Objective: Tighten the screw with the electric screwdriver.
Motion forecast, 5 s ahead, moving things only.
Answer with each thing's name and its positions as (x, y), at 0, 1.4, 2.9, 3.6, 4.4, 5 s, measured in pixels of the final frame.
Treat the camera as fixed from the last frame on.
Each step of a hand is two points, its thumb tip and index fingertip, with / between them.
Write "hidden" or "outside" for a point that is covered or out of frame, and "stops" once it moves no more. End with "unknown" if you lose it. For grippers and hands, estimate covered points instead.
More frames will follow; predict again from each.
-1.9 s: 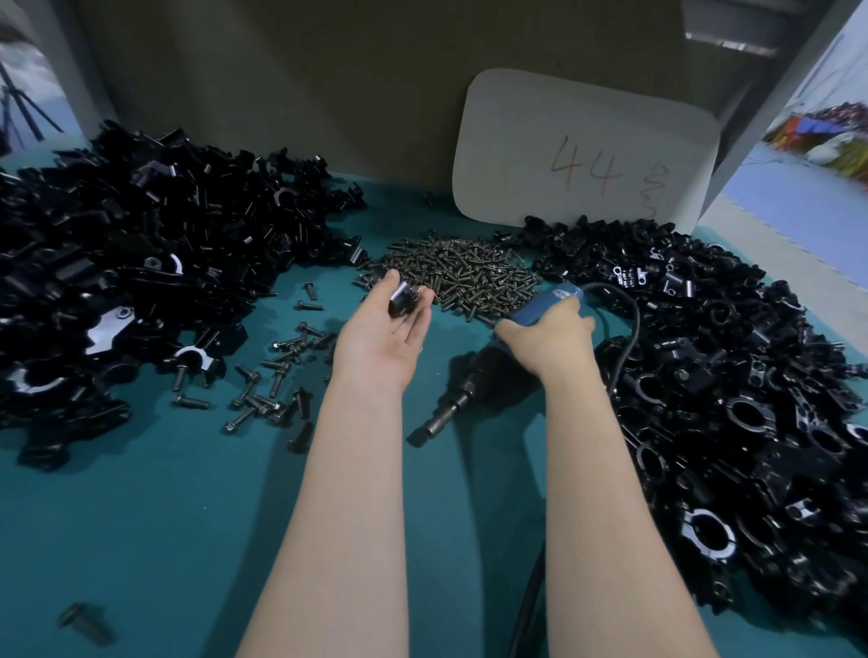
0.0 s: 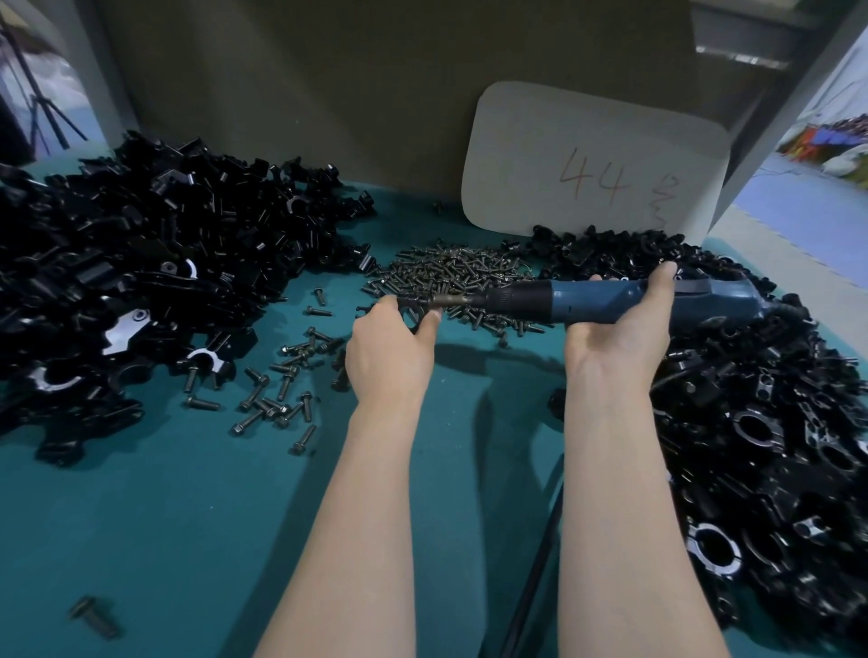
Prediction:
blue electric screwdriver: (610, 301) (622, 275) (615, 272) (620, 255) (620, 259) (619, 236)
assembled black clamp: (404, 311) (415, 314) (418, 318) (418, 340) (386, 294) (388, 301)
left hand: (430, 302)/(406, 324) (434, 306)/(418, 318) (434, 319)/(419, 333) (437, 350)/(419, 361) (401, 284)/(404, 297) (406, 293)/(410, 310)
right hand: (641, 271)/(641, 280) (663, 237)/(657, 249) (641, 241)/(654, 245) (646, 220)/(634, 210) (641, 216)/(648, 220) (606, 207)/(634, 204)

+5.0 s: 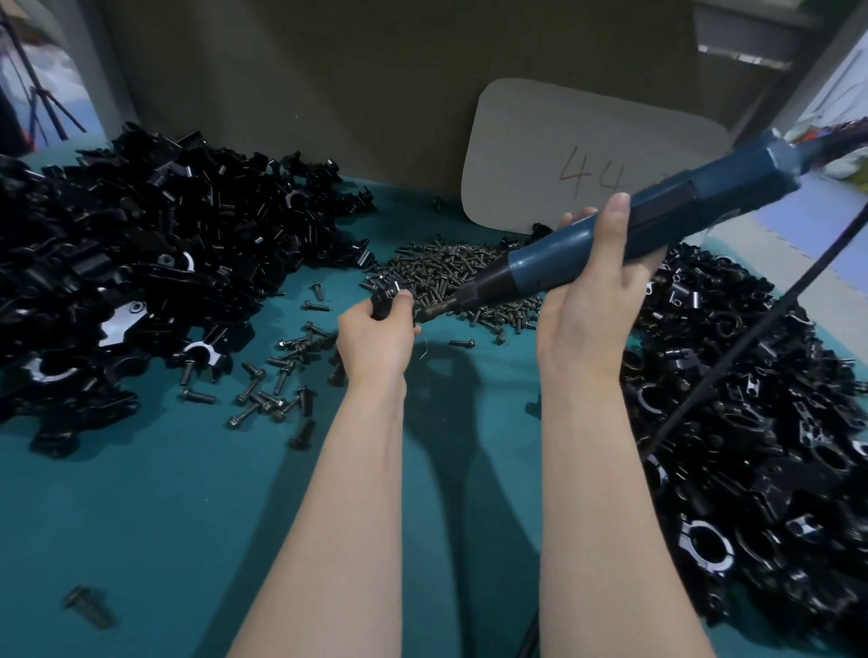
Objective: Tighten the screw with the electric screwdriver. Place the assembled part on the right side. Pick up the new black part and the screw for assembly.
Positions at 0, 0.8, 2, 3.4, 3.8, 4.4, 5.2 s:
blue electric screwdriver: (617, 233) (607, 209) (608, 219) (528, 349) (542, 343) stops
assembled black clamp: (387, 297) (377, 301) (385, 305) (426, 286) (569, 292) (762, 390) hidden
left hand: (404, 289)/(408, 306) (387, 294)/(394, 307) (398, 299)/(401, 313) (449, 292)/(419, 241) (569, 302)/(560, 276) (752, 391)/(760, 382) (265, 256)/(271, 244)
right hand: (605, 204)/(633, 202) (560, 192)/(606, 183) (584, 199)/(607, 183) (512, 313)/(560, 285) (620, 264)/(596, 280) (780, 389)/(780, 364) (333, 266)/(330, 238)

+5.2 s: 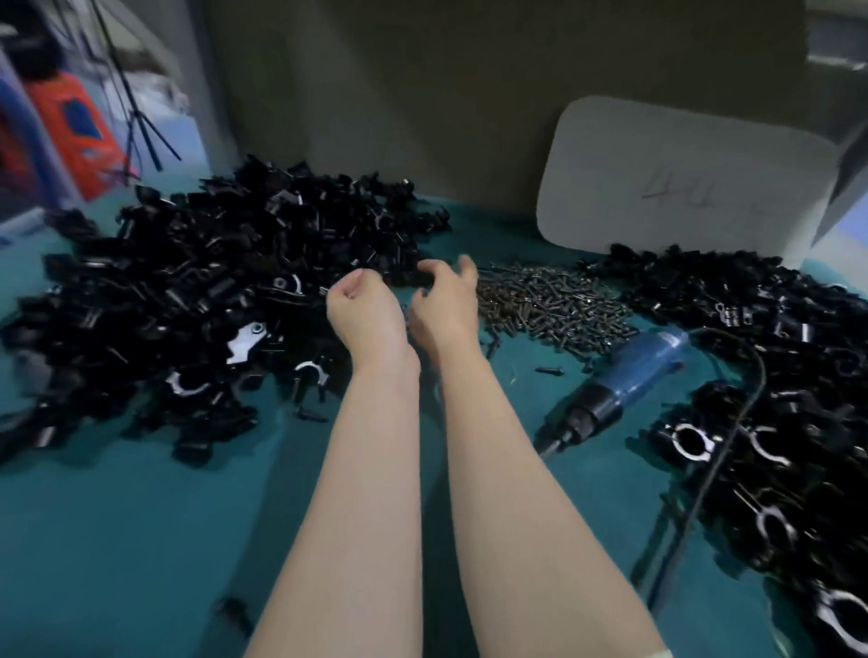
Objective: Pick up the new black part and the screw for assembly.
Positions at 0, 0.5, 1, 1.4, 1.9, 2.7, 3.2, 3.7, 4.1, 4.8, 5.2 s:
black clamp half: hidden (423, 277) (551, 269) (653, 291) (668, 296) (549, 331) (536, 316) (539, 313) (538, 305) (544, 317) (557, 318)
black clamp half with mount: hidden hidden hidden hidden hidden (634, 305) (595, 309) (584, 305) (589, 297) (568, 302) (596, 296)
left hand: (368, 281)/(371, 268) (395, 277)/(395, 265) (529, 235)/(550, 267) (653, 280)/(661, 273) (678, 283)/(674, 280) (590, 308)/(564, 306) (540, 287)/(524, 299) (516, 313)/(518, 280) (542, 310)/(561, 294) (524, 288)/(564, 288) (574, 315)/(579, 305)
right hand: (425, 289)/(420, 261) (430, 287)/(428, 279) (574, 262)/(553, 262) (715, 308)/(711, 288) (674, 296)/(703, 312) (638, 304)/(642, 279) (594, 311)/(599, 296) (575, 310)/(580, 289) (590, 301)/(597, 300) (576, 304)/(579, 303) (606, 295)/(607, 295)

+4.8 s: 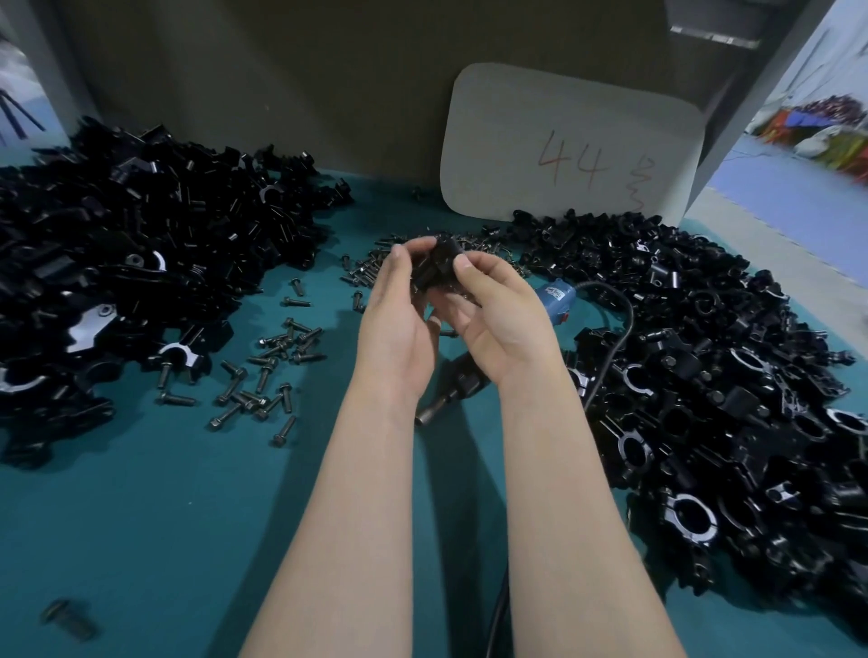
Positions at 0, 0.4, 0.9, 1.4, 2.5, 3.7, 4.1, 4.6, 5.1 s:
black clamp half: (422, 275) (438, 277) (423, 270) (428, 257) (423, 269) (423, 279) (431, 280) (426, 289) (417, 288)
black clamp half with mount: (445, 259) (471, 251) (449, 255) (450, 261) (442, 257) (442, 276) (450, 276) (445, 272) (432, 281)
left hand: (400, 248)/(437, 244) (453, 272)/(457, 262) (424, 267)/(431, 262) (432, 260)/(453, 243) (448, 258)/(460, 269) (450, 280)/(415, 261) (449, 298)/(433, 271) (448, 284)/(437, 276) (443, 273)/(409, 270)
right hand: (453, 261)/(454, 259) (480, 249)/(479, 249) (456, 258)/(452, 260) (455, 261)/(449, 259) (455, 267)/(446, 268) (421, 284)/(440, 305) (429, 280)/(444, 291) (427, 268)/(429, 288) (455, 266)/(445, 262)

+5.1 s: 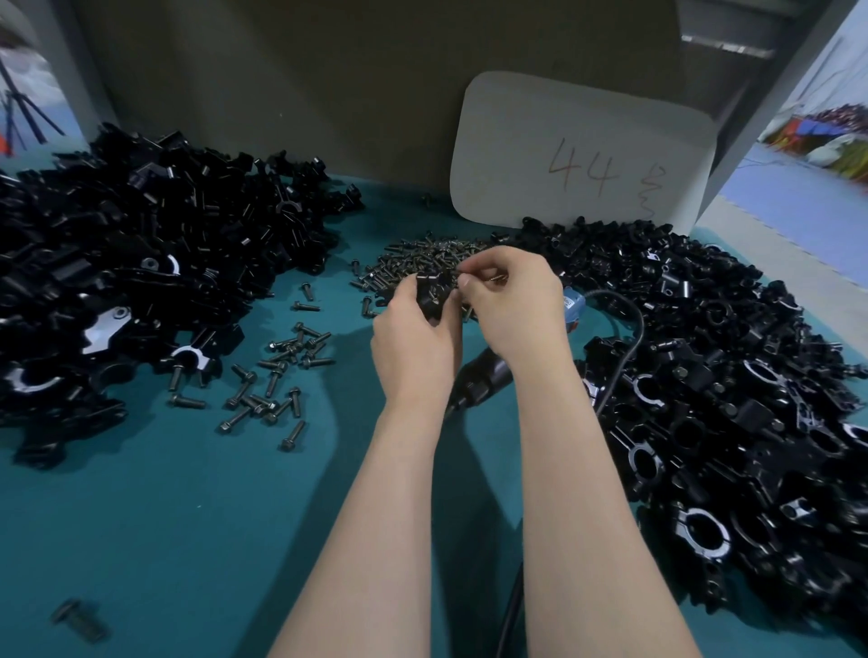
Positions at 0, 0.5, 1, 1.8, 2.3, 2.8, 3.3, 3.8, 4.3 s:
black clamp half: (427, 294) (441, 302) (430, 303) (418, 300) (340, 287) (370, 296) (385, 287) (377, 286) (392, 288)
black clamp half with mount: (442, 288) (453, 298) (440, 296) (429, 298) (365, 292) (383, 295) (411, 297) (392, 276) (407, 280)
metal screw: (369, 315) (369, 315) (369, 315) hidden hidden (417, 304) (428, 301) (418, 295) (433, 295)
left hand: (453, 280)/(419, 277) (465, 298)/(443, 307) (456, 279)/(450, 314) (432, 288)/(406, 296) (367, 280)/(361, 285) (376, 273)/(382, 285) (411, 279)/(404, 281) (405, 274)/(398, 272) (420, 277)/(413, 269)
right hand: (465, 273)/(455, 269) (471, 280)/(463, 281) (450, 270)/(447, 274) (435, 270)/(446, 286) (397, 318)/(390, 305) (426, 305)/(421, 302) (430, 295)/(442, 294) (420, 291)/(420, 292) (435, 281)/(430, 297)

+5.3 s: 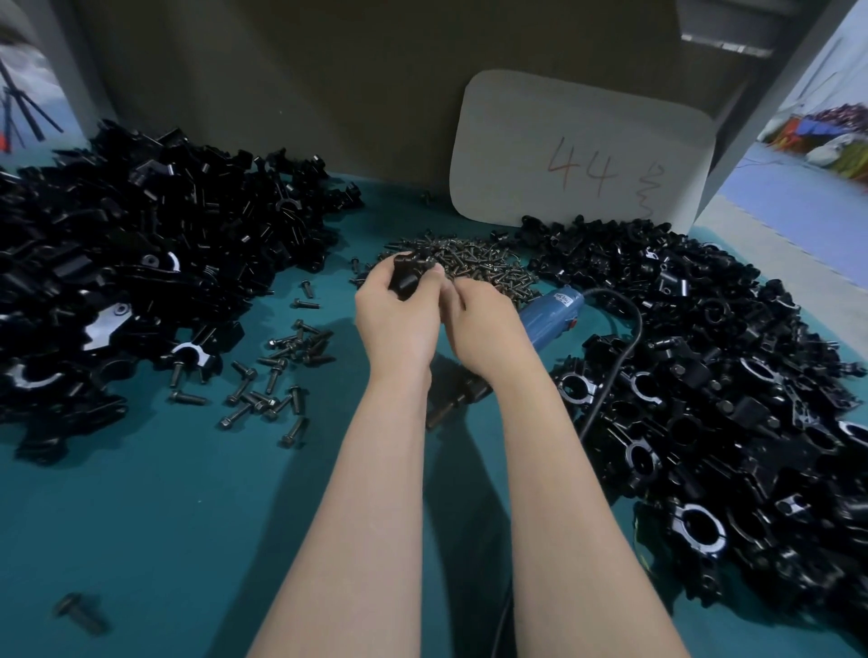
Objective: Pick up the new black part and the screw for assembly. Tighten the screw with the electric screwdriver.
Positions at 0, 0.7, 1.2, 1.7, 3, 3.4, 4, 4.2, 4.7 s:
blue electric screwdriver: (534, 330) (534, 330) (534, 330) (513, 347) (596, 272) (601, 272) (609, 271) (599, 269) (599, 269)
black clamp half: (403, 277) (402, 283) (399, 288) (402, 296) (396, 301) (399, 308) (401, 312) stops
black clamp half with mount: (419, 267) (418, 277) (414, 281) (413, 299) (411, 292) (411, 305) (414, 314) stops
left hand: (435, 269)/(433, 263) (436, 275)/(436, 277) (431, 282)/(431, 281) (404, 276)/(409, 288) (420, 287)/(417, 297) (421, 294)/(408, 301) (424, 310)/(411, 316) (419, 310)/(408, 317) (423, 313)/(413, 323)
right hand: (439, 273)/(446, 318) (438, 282)/(445, 313) (450, 295)/(442, 300) (497, 306)/(542, 299) (664, 216)/(623, 238) unknown

